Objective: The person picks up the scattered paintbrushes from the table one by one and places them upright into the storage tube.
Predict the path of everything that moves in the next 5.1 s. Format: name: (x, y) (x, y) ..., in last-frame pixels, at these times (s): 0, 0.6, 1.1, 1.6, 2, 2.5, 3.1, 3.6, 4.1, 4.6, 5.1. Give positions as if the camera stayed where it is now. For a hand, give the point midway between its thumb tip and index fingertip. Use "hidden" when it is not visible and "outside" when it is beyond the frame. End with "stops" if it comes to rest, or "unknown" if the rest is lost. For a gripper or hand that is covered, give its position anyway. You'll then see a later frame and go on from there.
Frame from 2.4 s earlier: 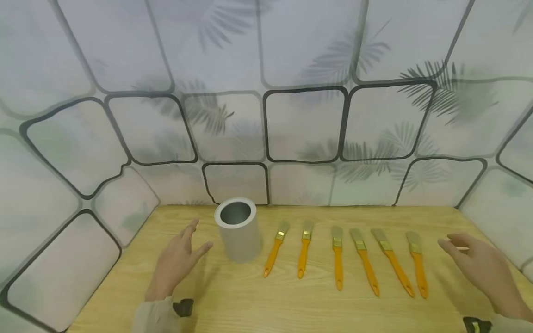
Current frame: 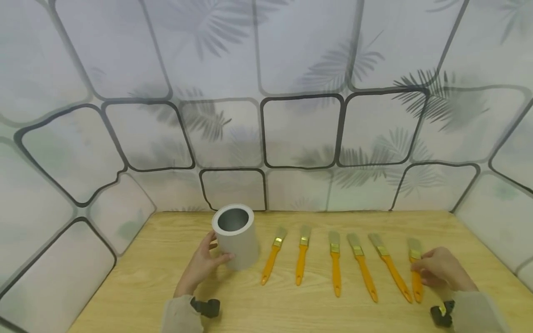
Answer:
orange-handled paintbrush: (416, 270) (416, 267) (416, 264) (410, 253) (402, 242) (383, 235) (361, 230) (347, 226) (337, 218) (322, 213) (303, 204)

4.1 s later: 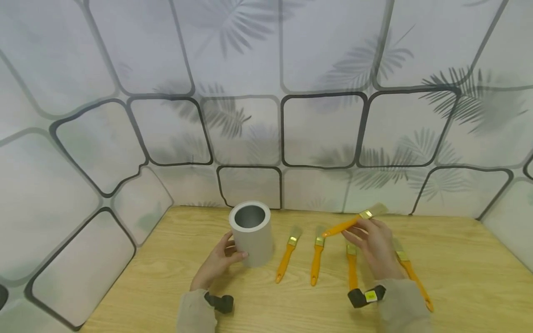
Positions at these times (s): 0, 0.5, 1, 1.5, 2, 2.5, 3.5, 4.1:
orange-handled paintbrush: (356, 220) (339, 214) (320, 204) (303, 199) (286, 200) (272, 205) (251, 225) (251, 225)
right hand: (356, 218) (340, 212) (321, 202) (304, 198) (291, 199) (276, 204) (304, 215) (332, 225)

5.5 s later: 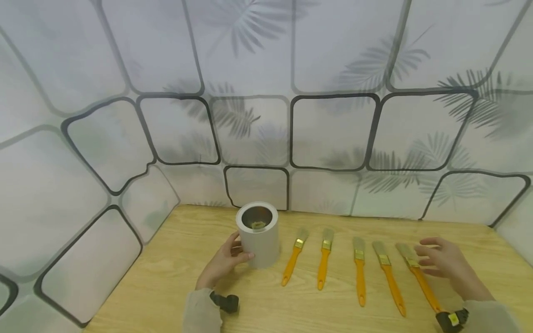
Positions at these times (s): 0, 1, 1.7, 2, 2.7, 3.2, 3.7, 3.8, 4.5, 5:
orange-handled paintbrush: (421, 279) (421, 279) (422, 280) (421, 275) (419, 270) (405, 265) (385, 256) (383, 253) (364, 244) (354, 236)
right hand: (419, 244) (419, 266) (417, 271) (418, 267) (413, 259) (405, 254) (386, 247) (384, 246) (366, 237) (358, 228)

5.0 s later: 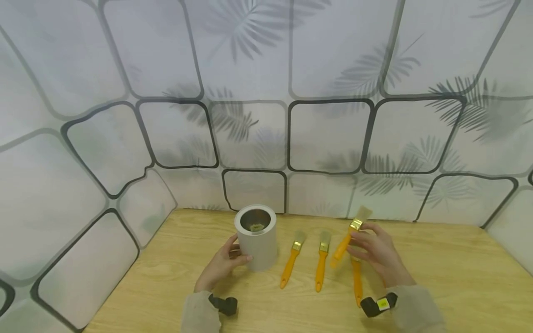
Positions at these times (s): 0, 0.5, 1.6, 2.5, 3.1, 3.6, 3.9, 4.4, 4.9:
orange-handled paintbrush: (351, 237) (339, 224) (310, 208) (285, 206) (259, 219) stops
right hand: (354, 229) (345, 219) (318, 205) (294, 202) (283, 209) (312, 214) (329, 219) (351, 226) (369, 238)

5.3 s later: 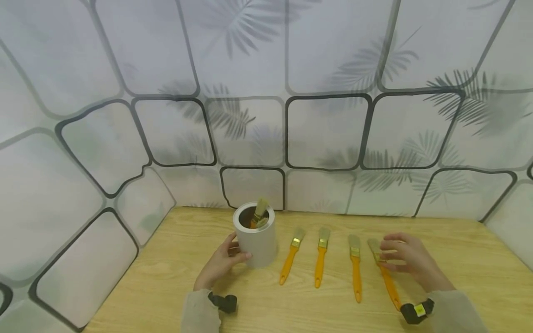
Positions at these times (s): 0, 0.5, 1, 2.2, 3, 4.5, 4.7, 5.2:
orange-handled paintbrush: (385, 274) (385, 274) (382, 271) (384, 269) (384, 262) (358, 237) (353, 233) (338, 220)
right hand: (381, 241) (390, 248) (386, 256) (385, 259) (386, 252) (362, 231) (355, 225) (344, 212)

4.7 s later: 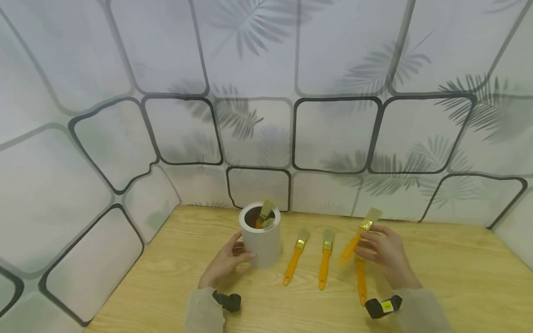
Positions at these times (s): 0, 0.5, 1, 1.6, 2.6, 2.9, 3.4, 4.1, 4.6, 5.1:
orange-handled paintbrush: (360, 237) (345, 223) (332, 215) (317, 204) (279, 207) (260, 217) stops
right hand: (361, 229) (350, 215) (340, 209) (323, 200) (286, 205) (290, 206) (318, 212) (348, 224) (364, 235) (368, 245)

